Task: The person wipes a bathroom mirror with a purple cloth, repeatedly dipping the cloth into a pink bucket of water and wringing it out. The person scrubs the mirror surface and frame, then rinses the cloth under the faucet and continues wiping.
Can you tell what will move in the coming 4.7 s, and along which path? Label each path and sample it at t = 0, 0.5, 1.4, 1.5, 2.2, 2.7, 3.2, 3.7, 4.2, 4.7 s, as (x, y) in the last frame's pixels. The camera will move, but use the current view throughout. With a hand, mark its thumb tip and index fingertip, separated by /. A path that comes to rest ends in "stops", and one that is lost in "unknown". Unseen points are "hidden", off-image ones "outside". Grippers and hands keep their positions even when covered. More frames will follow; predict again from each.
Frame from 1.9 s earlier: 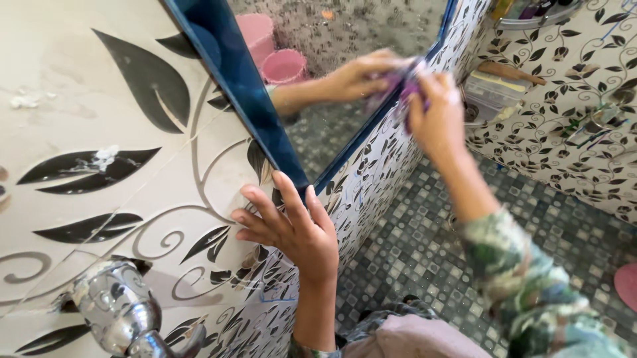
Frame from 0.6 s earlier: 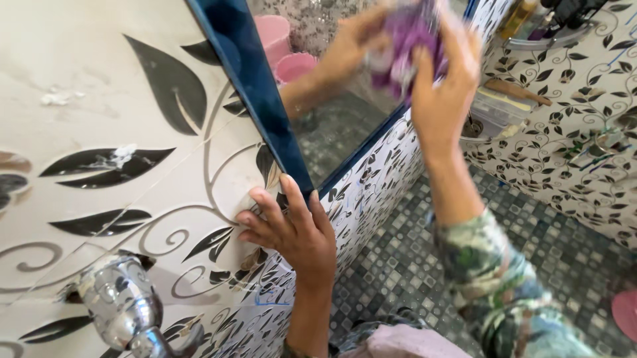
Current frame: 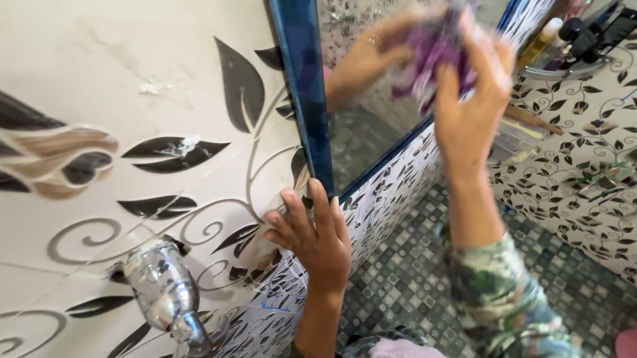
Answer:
purple cloth: (446, 58) (413, 121) (420, 51) (387, 108) (401, 105) (389, 53) (474, 28) outside outside outside
left hand: (336, 202)/(314, 184) (333, 201)/(313, 185) (331, 200)/(315, 183) (332, 200)/(315, 183) (335, 202)/(316, 183) (335, 201)/(316, 182) (394, 84)/(405, 10) (404, 111)/(423, 42) outside unknown
right hand: (441, 70)/(449, 32) (414, 124)/(417, 93) (429, 70)/(433, 21) (399, 119)/(403, 78) (410, 119)/(418, 81) (411, 87)/(406, 39) (466, 40)/outside outside outside outside

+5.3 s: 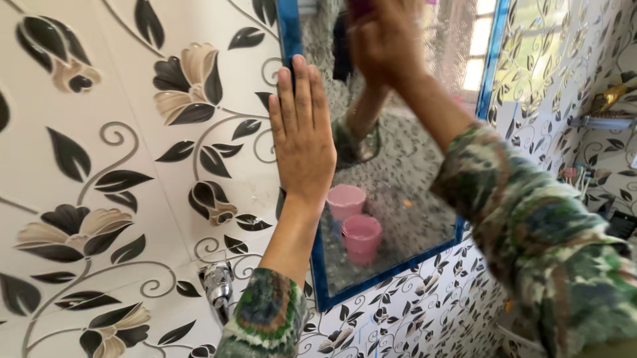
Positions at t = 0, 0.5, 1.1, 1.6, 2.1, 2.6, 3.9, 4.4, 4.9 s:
purple cloth: (366, 10) (369, 92) (372, 26) (440, 37) (446, 15) (353, 125) hidden (439, 61) (439, 270)
left hand: (304, 117)/(307, 66) (303, 111)/(307, 58) (302, 107)/(306, 59) (300, 106)/(299, 63) (299, 109)/(299, 63) (310, 101)/(299, 60) (298, 106)/(314, 66) (307, 105)/(317, 83) (347, 135)/(352, 98)
right hand: (375, 25)/(368, 1) (384, 108)/(378, 76) (363, 47)/(368, 14) (436, 63)/(448, 29) (440, 16)/outside (347, 159)/(334, 127) (333, 35)/(332, 29) (419, 84)/(424, 59) (439, 283)/(444, 252)

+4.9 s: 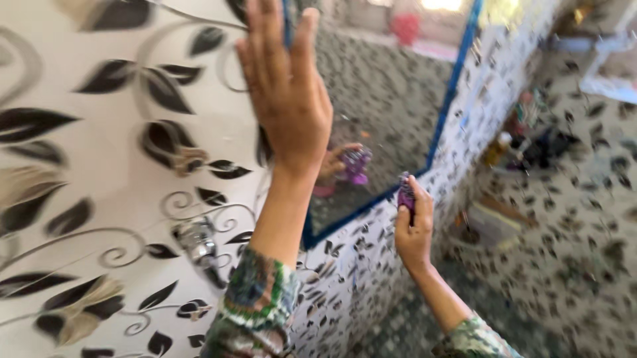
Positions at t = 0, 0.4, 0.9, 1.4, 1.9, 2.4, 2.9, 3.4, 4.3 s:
purple cloth: (406, 196) (565, 300) outside outside outside outside hidden hidden hidden
red plastic mug: hidden hidden hidden outside outside outside outside (600, 232) (504, 289)
left hand: (309, 58)/(310, 10) (501, 216)/(503, 190) outside outside outside outside outside outside (536, 296)/(543, 305)
right hand: (406, 208)/(411, 179) (568, 299)/(582, 274) outside outside outside outside outside (524, 224)/(521, 232) (440, 222)/(445, 227)

